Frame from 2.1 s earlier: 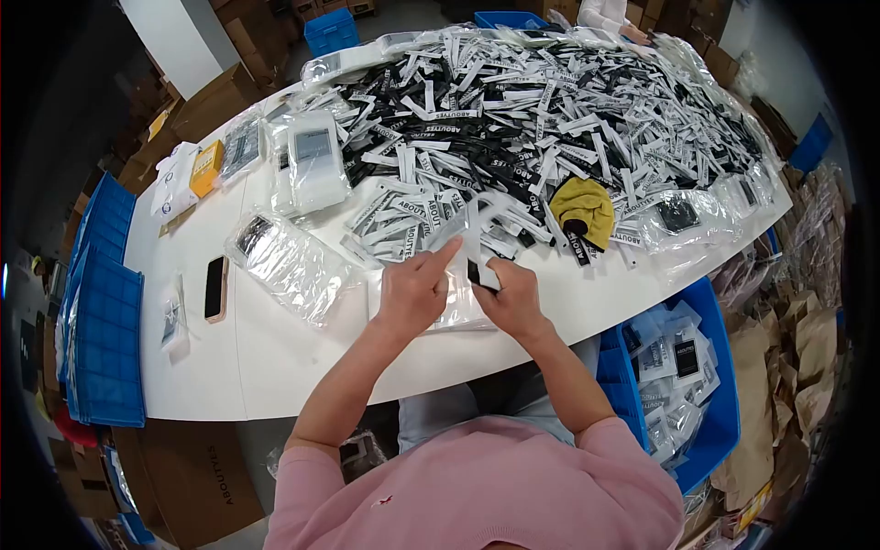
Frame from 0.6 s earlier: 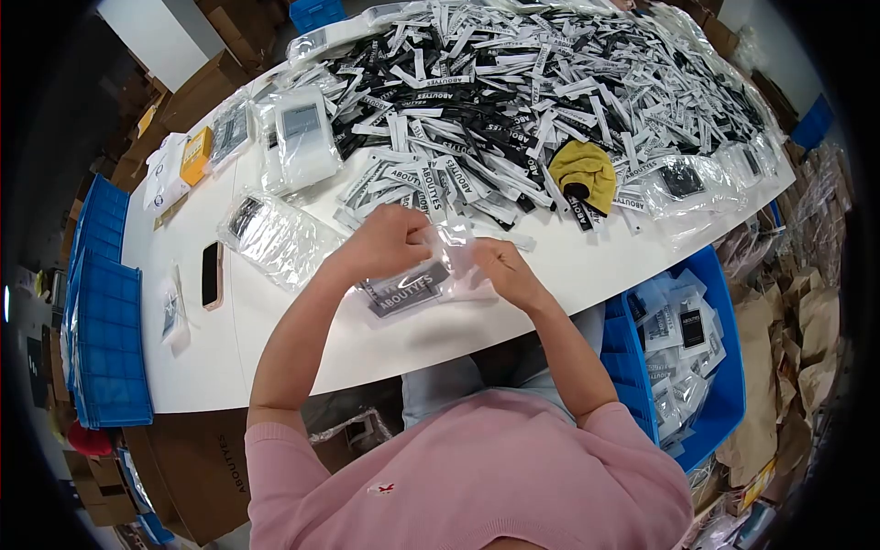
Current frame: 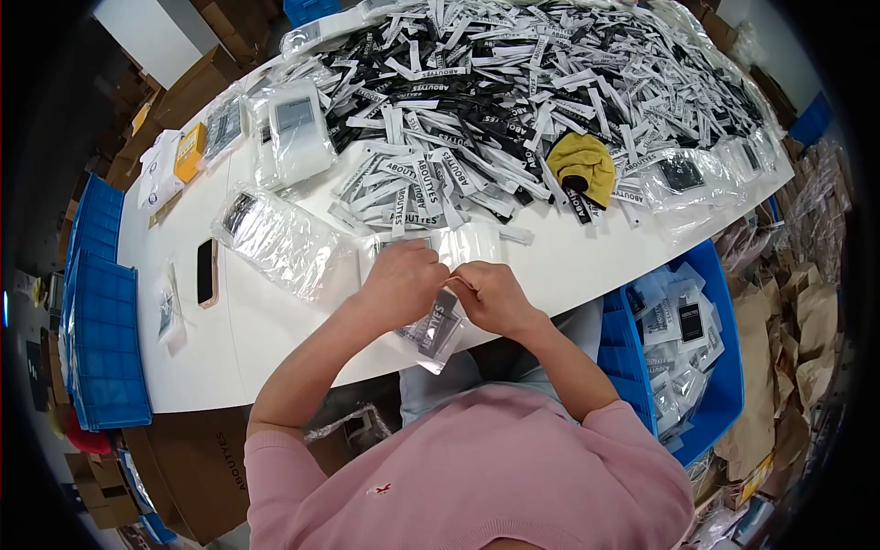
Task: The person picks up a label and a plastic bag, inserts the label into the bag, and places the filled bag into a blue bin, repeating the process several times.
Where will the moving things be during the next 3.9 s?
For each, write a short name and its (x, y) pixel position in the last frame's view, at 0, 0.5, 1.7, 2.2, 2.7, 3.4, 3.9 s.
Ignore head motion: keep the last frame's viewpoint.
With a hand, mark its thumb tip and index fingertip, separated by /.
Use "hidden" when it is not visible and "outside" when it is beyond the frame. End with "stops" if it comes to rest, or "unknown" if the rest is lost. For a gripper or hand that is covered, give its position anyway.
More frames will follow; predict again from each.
clear plastic bag with grey print: (433, 323) (664, 325) hidden hidden hidden hidden hidden
black ABOUTYES label: (440, 324) (666, 334) hidden hidden hidden hidden hidden
clear plastic bag with grey print: hidden (415, 256) (415, 256) (415, 256) (415, 256) (423, 252) (441, 255)
black ABOUTYES label: hidden hidden hidden hidden (512, 135) (511, 260) (490, 246)
left hand: (441, 283)/(435, 280) (423, 300)/(422, 280) (430, 296)/(426, 261) (428, 294)/(424, 262) (427, 297)/(424, 265) (412, 268)/(416, 251) (463, 280)/(464, 266)
right hand: (449, 287)/(458, 286) (695, 278)/(700, 273) (473, 155)/(474, 152) (475, 139)/(483, 136) (496, 122)/(492, 119) (498, 255)/(509, 261) (471, 260)/(475, 262)

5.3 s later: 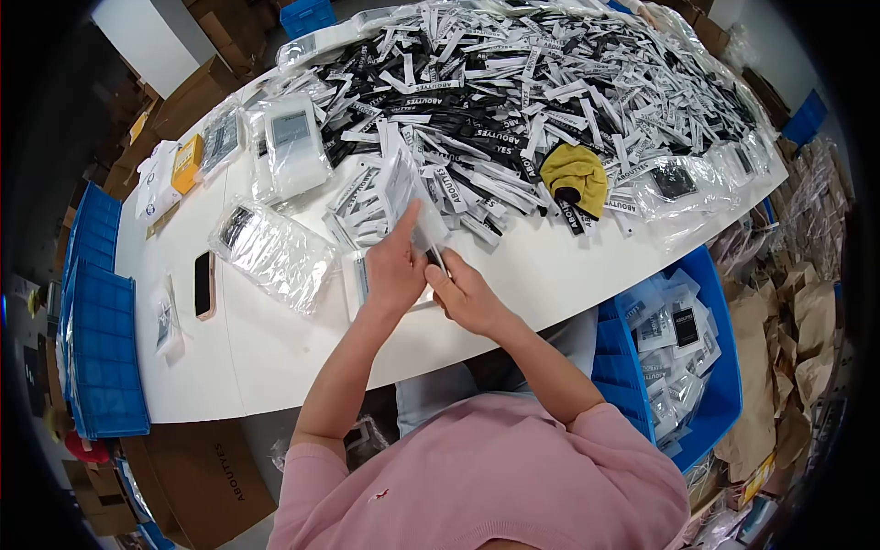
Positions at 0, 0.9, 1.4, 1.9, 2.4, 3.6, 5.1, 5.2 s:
clear plastic bag with grey print: (413, 203) (409, 280) (414, 304) (609, 335) hidden hidden hidden hidden
black ABOUTYES label: (436, 257) (398, 292) (422, 322) (617, 336) hidden hidden hidden hidden
clear plastic bag with grey print: hidden hidden hidden (414, 273) (414, 273) (415, 260) (455, 235) (456, 257)
black ABOUTYES label: hidden hidden hidden hidden hidden (534, 235) (454, 300) (469, 287)
left hand: (415, 257)/(416, 209) (404, 248)/(406, 243) (416, 258)/(407, 261) (407, 292)/(398, 296) (428, 308)/(432, 277) (411, 276)/(410, 258) (445, 266)/(451, 247) (452, 265)/(460, 242)
right hand: (434, 271)/(428, 274) (456, 254)/(448, 263) (451, 280)/(458, 283) (624, 297)/(626, 298) (492, 193)/(492, 187) (516, 235)/(519, 241) (462, 298)/(457, 285) (461, 293)/(457, 283)

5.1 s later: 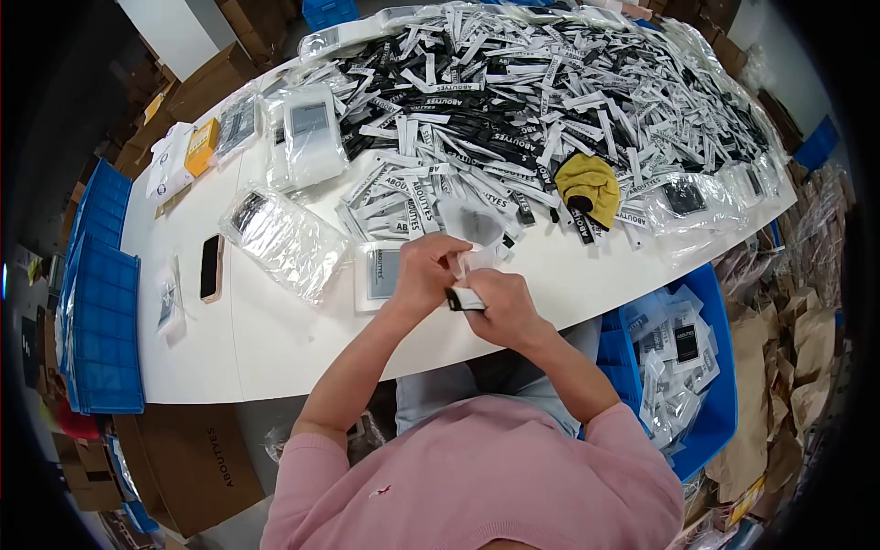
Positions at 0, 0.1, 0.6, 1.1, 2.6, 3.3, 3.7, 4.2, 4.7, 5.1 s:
clear plastic bag with grey print: (470, 234) (470, 256) (460, 212) (440, 218) (444, 324) hidden hidden hidden hidden hidden
black ABOUTYES label: (465, 298) (481, 286) (473, 262) (452, 248) (449, 328) hidden hidden hidden hidden hidden
black ABOUTYES label: hidden hidden hidden hidden hidden (523, 209) (523, 209) (536, 221) (540, 255) (516, 275)
left hand: (458, 264)/(465, 246) (464, 264)/(474, 241) (447, 252)/(471, 208) (444, 267)/(449, 211) (457, 281)/(449, 283) (443, 304)/(444, 270) (433, 306)/(434, 277) (427, 294)/(430, 274) (412, 277)/(415, 271) (439, 275)/(443, 260)
right hand: (473, 297)/(469, 283) (472, 292)/(469, 281) (458, 268)/(465, 249) (453, 265)/(453, 273) (465, 291)/(473, 287) (540, 206)/(538, 199) (520, 184)/(528, 189) (520, 213)/(526, 206) (524, 249)/(530, 263) (496, 271)/(505, 278)

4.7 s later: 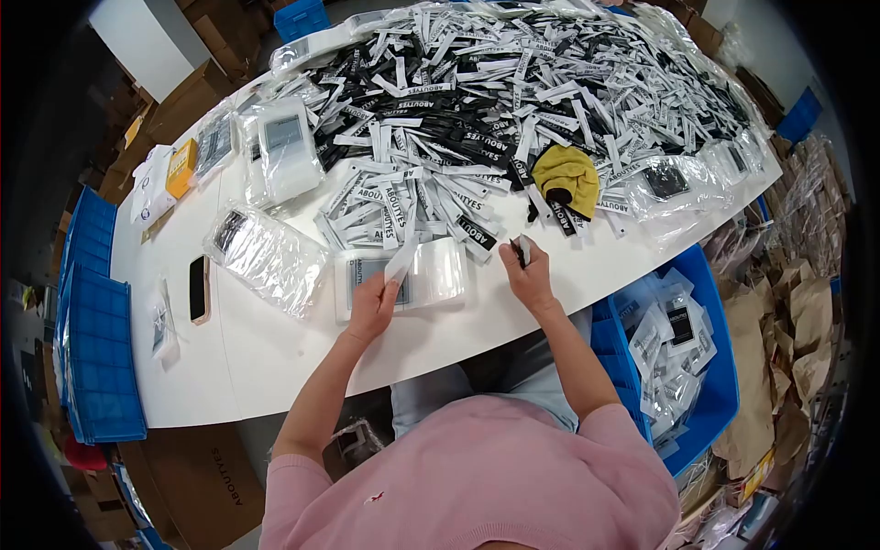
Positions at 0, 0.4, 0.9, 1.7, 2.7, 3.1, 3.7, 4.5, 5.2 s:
clear plastic bag with grey print: (400, 261) (406, 275) (429, 274) (388, 209) (390, 237) (393, 247) (399, 321) (466, 334) (668, 337)
black ABOUTYES label: (520, 252) (496, 275) (457, 290) (456, 269) (395, 257) (370, 258) (399, 341) (471, 338) hidden
left hand: (394, 283)/(396, 277) (418, 281)/(421, 265) (446, 289)/(455, 281) (411, 264)/(420, 227) (436, 282)/(445, 236) (430, 289)/(443, 227) (422, 273)/(418, 277) (444, 292)/(436, 290) (429, 304)/(424, 280)
right hand: (503, 247)/(511, 260) (476, 272)/(486, 278) (448, 297)/(451, 292) (459, 272)/(466, 261) (437, 266)/(430, 267) (436, 280)/(426, 272) (430, 279)/(433, 286) (489, 298)/(489, 293) (505, 159)/(513, 147)

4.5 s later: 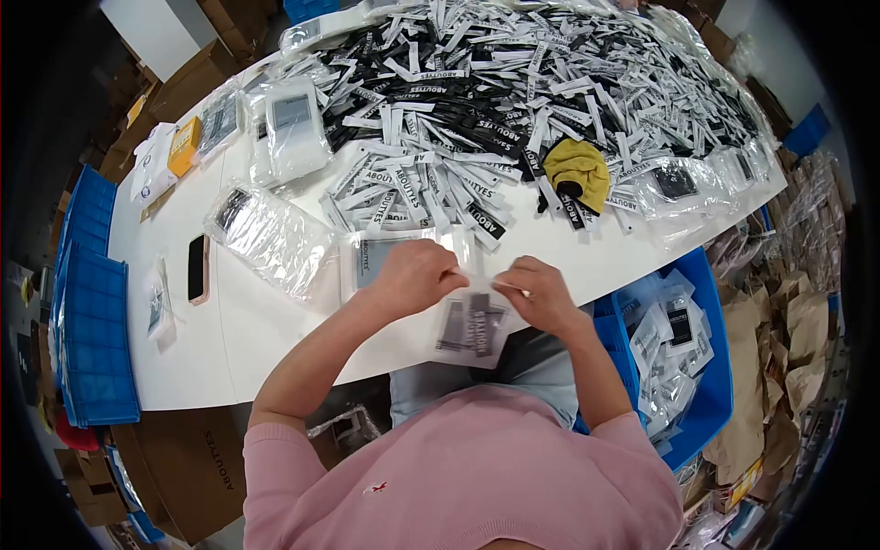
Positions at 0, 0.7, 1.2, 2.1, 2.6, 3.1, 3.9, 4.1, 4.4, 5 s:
clear plastic bag with grey print: (472, 323) (668, 336) stops
clear plastic bag with grey print: (406, 258) (406, 258) (406, 258) (405, 253) (435, 255) (440, 243) (419, 192) (426, 193) (400, 219) (419, 266)
black ABOUTYES label: hidden (501, 135) (574, 159) (556, 205) (507, 239) (484, 254) (452, 253) (446, 232) (414, 237) (405, 264)
left hand: (454, 278)/(446, 276) (436, 290)/(432, 265) (437, 290)/(432, 264) (407, 259)/(406, 262) (456, 275)/(469, 252) (462, 270)/(469, 255) (416, 237)/(429, 189) (436, 258)/(456, 218) (444, 275)/(464, 235) (415, 252)/(442, 197)
right hand: (499, 286)/(500, 282) (516, 149)/(525, 138) (560, 145)/(560, 159) (532, 199)/(535, 216) (484, 247)/(488, 265) (463, 268)/(469, 264) (440, 270)/(458, 237) (455, 250)/(445, 236) (441, 256)/(437, 256) (445, 261)/(435, 255)

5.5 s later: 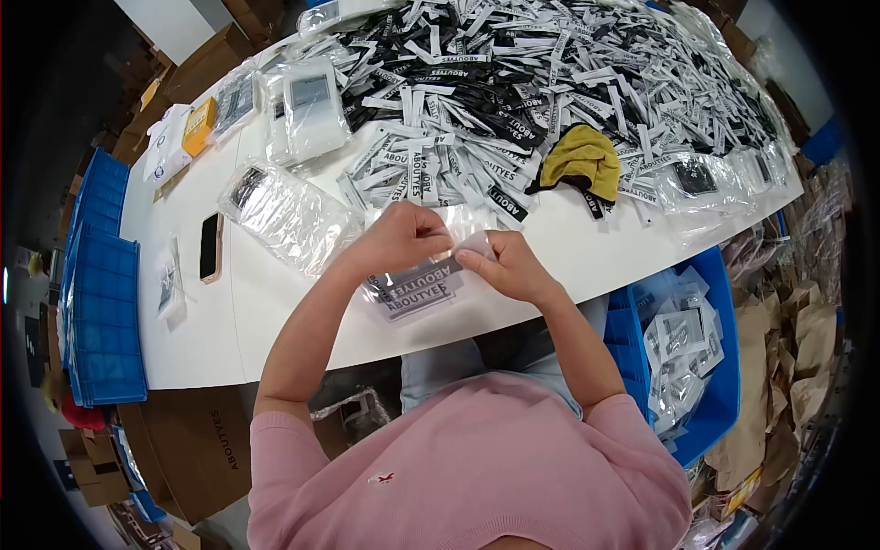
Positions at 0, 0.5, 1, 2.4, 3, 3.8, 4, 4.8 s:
clear plastic bag with grey print: (424, 278) (436, 300) (665, 332) hidden hidden hidden hidden hidden
black ABOUTYES label: (419, 290) (443, 306) (662, 334) hidden hidden hidden hidden hidden
clear plastic bag with grey print: hidden hidden (433, 241) (428, 240) (438, 245) (455, 206) (476, 202) (416, 171)
black ABOUTYES label: hidden hidden hidden (539, 200) (518, 229) (481, 261) (471, 266) (451, 234)
left hand: (443, 246)/(433, 247) (449, 256)/(450, 254) (419, 277)/(417, 259) (422, 254)/(426, 236) (466, 264)/(486, 243) (470, 255)/(475, 243) (454, 230)/(457, 214) (445, 234)/(440, 180)
right hand: (463, 257)/(463, 259) (465, 269)/(473, 265) (670, 261)/(677, 254) (519, 204)/(524, 204) (502, 222)/(503, 245) (472, 269)/(477, 254) (467, 276)/(473, 260) (447, 249)/(445, 248)

